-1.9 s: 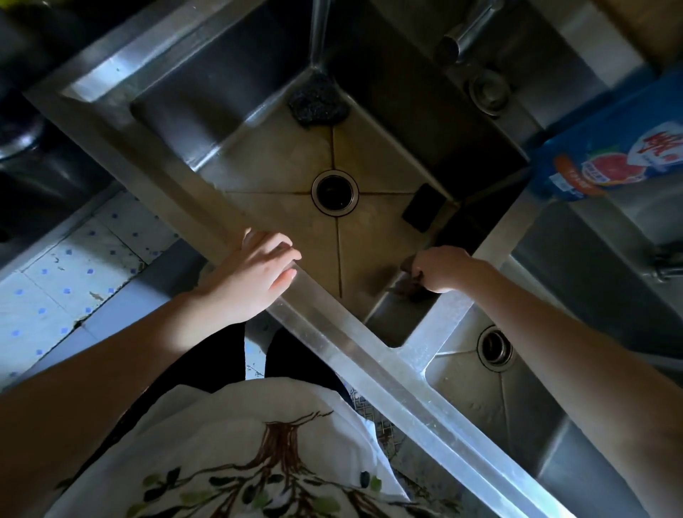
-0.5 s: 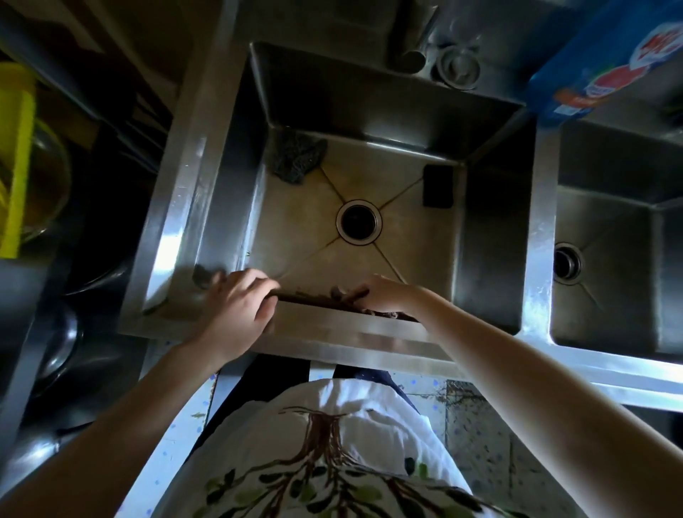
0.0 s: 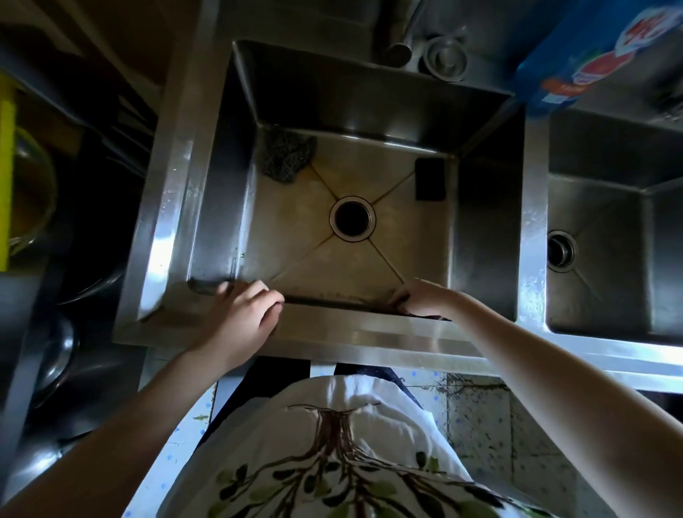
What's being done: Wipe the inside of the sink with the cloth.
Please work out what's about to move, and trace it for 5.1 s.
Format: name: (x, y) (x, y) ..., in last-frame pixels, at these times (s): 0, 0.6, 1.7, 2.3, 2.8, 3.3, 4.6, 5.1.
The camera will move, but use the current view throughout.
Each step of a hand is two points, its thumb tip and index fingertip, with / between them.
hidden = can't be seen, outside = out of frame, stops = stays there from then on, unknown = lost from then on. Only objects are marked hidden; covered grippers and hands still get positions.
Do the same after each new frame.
brown cloth: (399, 307) (413, 305) (255, 289) (305, 295) (233, 269) (220, 244) (240, 108) (231, 203)
left hand: (279, 303)/(279, 308) (271, 301)/(280, 304) (174, 287)/(185, 263) (159, 251)/(168, 222) (156, 244)/(161, 211) (165, 232)/(169, 201) (184, 153)/(196, 126) (196, 142)/(206, 120)
right hand: (405, 305)/(385, 309) (418, 307)/(405, 301) (258, 288)/(264, 295) (315, 294)/(302, 293) (235, 266)/(225, 263) (216, 219)/(214, 242) (233, 125)/(233, 117) (232, 204)/(222, 205)

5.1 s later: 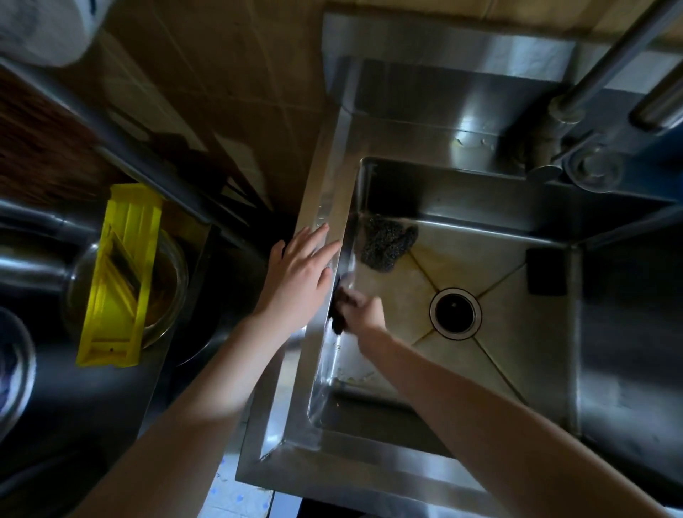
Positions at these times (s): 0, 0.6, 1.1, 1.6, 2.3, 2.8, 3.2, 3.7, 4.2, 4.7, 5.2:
brown cloth: (340, 308) (339, 312) (438, 230) (524, 214) (558, 215) (474, 201) (499, 203) (477, 206) (475, 215) (490, 219) (485, 219)
left hand: (326, 266)/(336, 243) (339, 241)/(350, 218) (400, 194)/(412, 169) (402, 180)/(424, 147) (400, 175)/(424, 149) (393, 172)/(423, 150) (395, 173)/(426, 147) stops
right hand: (341, 309)/(331, 309) (342, 328)/(339, 326) (437, 235)/(443, 223) (518, 207)/(530, 209) (541, 204)/(556, 208) (463, 192)/(473, 196) (504, 192)/(512, 189) (474, 202)/(479, 200) (475, 209)/(479, 210) (486, 214)/(493, 212) (484, 214)/(493, 211)

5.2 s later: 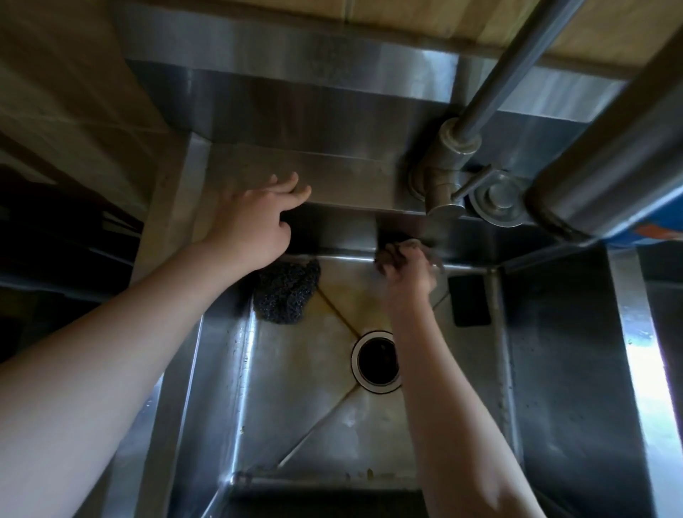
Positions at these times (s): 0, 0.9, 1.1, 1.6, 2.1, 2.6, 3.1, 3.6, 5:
brown cloth: (397, 256) (368, 262) (347, 290) (334, 288) (350, 281) (344, 280) (382, 285) (325, 306) (414, 291)
right hand: (395, 251)/(404, 247) (367, 297)/(356, 265) (363, 324)/(341, 298) (316, 317)/(315, 293) (331, 312)/(339, 294) (326, 307)/(328, 292) (361, 306)/(373, 290) (302, 335)/(313, 296) (392, 306)/(412, 290)

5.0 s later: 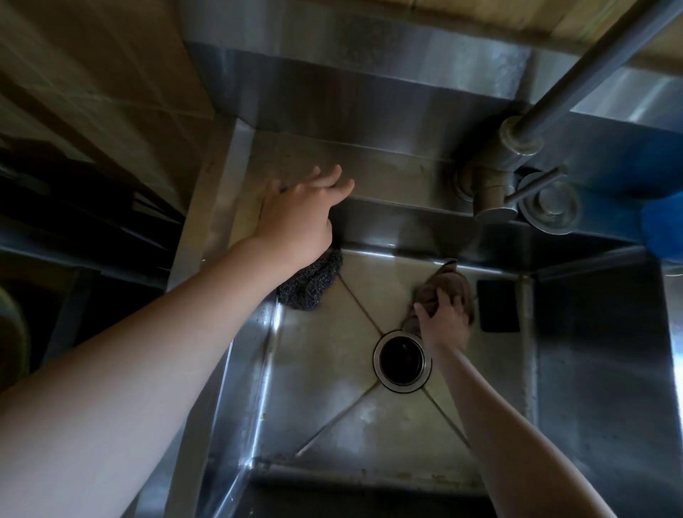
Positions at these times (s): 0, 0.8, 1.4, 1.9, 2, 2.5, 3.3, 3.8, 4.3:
brown cloth: (442, 293) (439, 312) (441, 294) (436, 310) (440, 308) (357, 352) (300, 363) (291, 373) (338, 427)
left hand: (316, 213)/(355, 171) (317, 212)/(354, 171) (316, 213)/(352, 173) (315, 214)/(353, 172) (315, 215)/(353, 173) (315, 213)/(352, 172) (317, 217)/(352, 170) (254, 306)/(275, 253) (200, 402)/(216, 348)
right hand: (418, 306)/(440, 291) (420, 314)/(441, 309) (431, 295)/(438, 291) (444, 340)/(437, 309) (440, 337)/(434, 305) (384, 364)/(348, 360) (322, 385)/(305, 356) (307, 380)/(297, 356) (363, 418)/(332, 400)

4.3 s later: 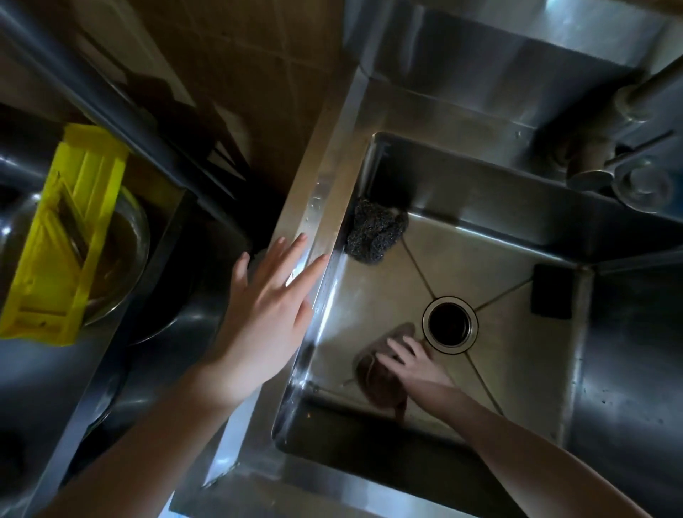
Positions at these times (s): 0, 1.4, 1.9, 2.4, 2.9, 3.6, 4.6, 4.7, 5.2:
brown cloth: (382, 372) (340, 322) (383, 356) (330, 381) (423, 406) (379, 394) (317, 409) (318, 404) (323, 420)
left hand: (301, 298)/(321, 255) (290, 317)/(303, 286) (293, 314)/(307, 281) (297, 317)/(306, 285) (312, 421)/(313, 378) (326, 479)/(321, 432) (293, 490)/(284, 453) (294, 490)/(286, 453) (297, 491)/(291, 453)
right hand: (406, 367)/(379, 347) (353, 317)/(335, 304) (403, 354)/(381, 336) (337, 396)/(331, 386) (441, 420)/(417, 411) (388, 405)/(370, 383) (321, 420)/(308, 413) (331, 417)/(316, 413) (324, 431)/(309, 419)

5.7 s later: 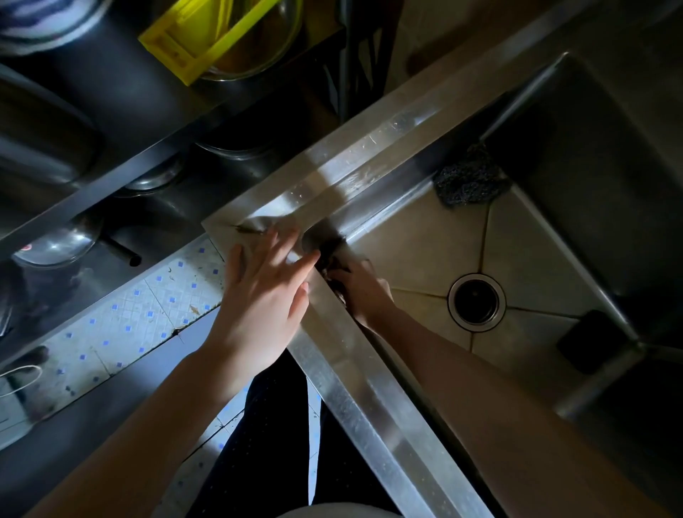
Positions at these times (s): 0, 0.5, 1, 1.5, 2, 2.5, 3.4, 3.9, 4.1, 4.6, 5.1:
brown cloth: (333, 267) (390, 345) (397, 349) (410, 363) (448, 413) (461, 436) (521, 395) (478, 422) (506, 411) (491, 413) (521, 397)
left hand: (295, 288)/(309, 260) (314, 319)/(328, 290) (340, 357)/(347, 322) (372, 380)/(369, 341) (385, 398)/(378, 359) (405, 409)/(398, 383) (447, 445)/(432, 411) outside/(472, 507) outside/(471, 506) outside/(474, 508) (461, 491)/(450, 447)
right hand: (335, 282)/(324, 275) (396, 355)/(377, 337) (396, 355)/(387, 342) (410, 374)/(400, 364) (446, 418)/(430, 404) (468, 444)/(453, 435) (551, 408)/(546, 391) (498, 437)/(493, 431) (530, 414)/(525, 397) (501, 422)/(502, 410) (544, 401)/(543, 387)

